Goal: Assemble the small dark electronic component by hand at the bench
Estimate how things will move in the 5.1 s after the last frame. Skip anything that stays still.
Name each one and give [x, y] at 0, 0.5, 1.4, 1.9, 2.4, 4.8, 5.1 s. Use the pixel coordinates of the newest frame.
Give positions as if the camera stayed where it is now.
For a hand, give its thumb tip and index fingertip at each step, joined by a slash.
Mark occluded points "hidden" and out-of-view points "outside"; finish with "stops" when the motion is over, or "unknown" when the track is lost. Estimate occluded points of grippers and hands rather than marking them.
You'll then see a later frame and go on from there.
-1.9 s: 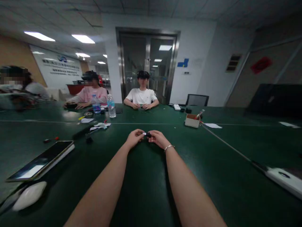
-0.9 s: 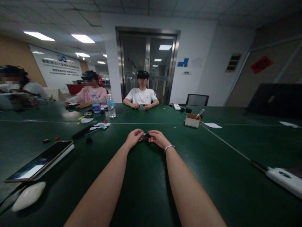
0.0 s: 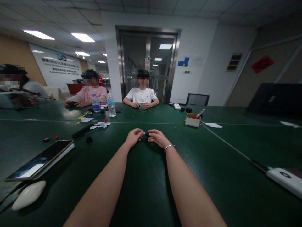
small black electronic component: [147, 134] [146, 136] [145, 136] [147, 137] [187, 136] hidden [205, 140]
left hand: [144, 132]/[143, 132] [144, 132]/[145, 131] [144, 132]/[144, 132] [140, 128]/[140, 131] [140, 129]/[140, 131] [152, 137]/[151, 134] [148, 132]/[147, 131]
right hand: [149, 134]/[149, 132] [146, 140]/[147, 136] [145, 140]/[145, 136] [144, 140]/[145, 137] [183, 137]/[186, 137] unknown

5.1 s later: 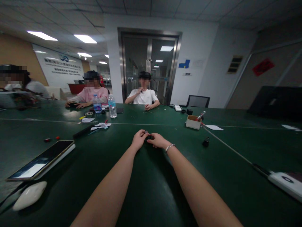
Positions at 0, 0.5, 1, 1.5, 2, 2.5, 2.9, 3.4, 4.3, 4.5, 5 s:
left hand: [149, 133]/[148, 133] [149, 136]/[147, 133] [149, 137]/[147, 136] [145, 131]/[144, 140] [145, 131]/[145, 138] [145, 133]/[146, 135] [145, 132]/[145, 137] [146, 133]/[146, 137] [146, 133]/[146, 133] stops
right hand: [147, 141]/[148, 138] [151, 132]/[151, 136] [149, 134]/[151, 139] [148, 141]/[150, 136] [149, 131]/[150, 139] [150, 130]/[152, 138] [149, 134]/[150, 138] stops

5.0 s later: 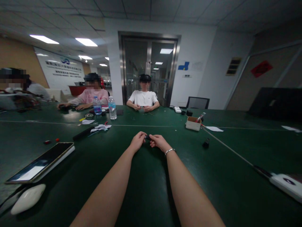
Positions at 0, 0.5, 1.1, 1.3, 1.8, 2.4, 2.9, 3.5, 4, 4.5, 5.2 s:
right hand: [149, 135]/[151, 139] [149, 136]/[150, 139] [149, 139]/[149, 135] [148, 140]/[149, 135] [149, 140]/[150, 135] [151, 133]/[152, 139] [149, 136]/[150, 132] [151, 132]/[150, 134] [151, 134]/[151, 132] [150, 137]/[152, 130] [150, 135]/[151, 132]

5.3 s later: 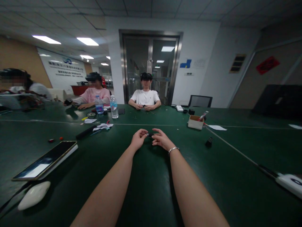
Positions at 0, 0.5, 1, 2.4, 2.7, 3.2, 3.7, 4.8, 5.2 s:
left hand: [147, 135]/[147, 132] [147, 135]/[147, 132] [147, 135]/[148, 132] [147, 135]/[147, 134] [148, 134]/[148, 134] [148, 134]/[147, 136] [148, 132]/[146, 138] [148, 132]/[147, 139] [149, 134]/[149, 135]

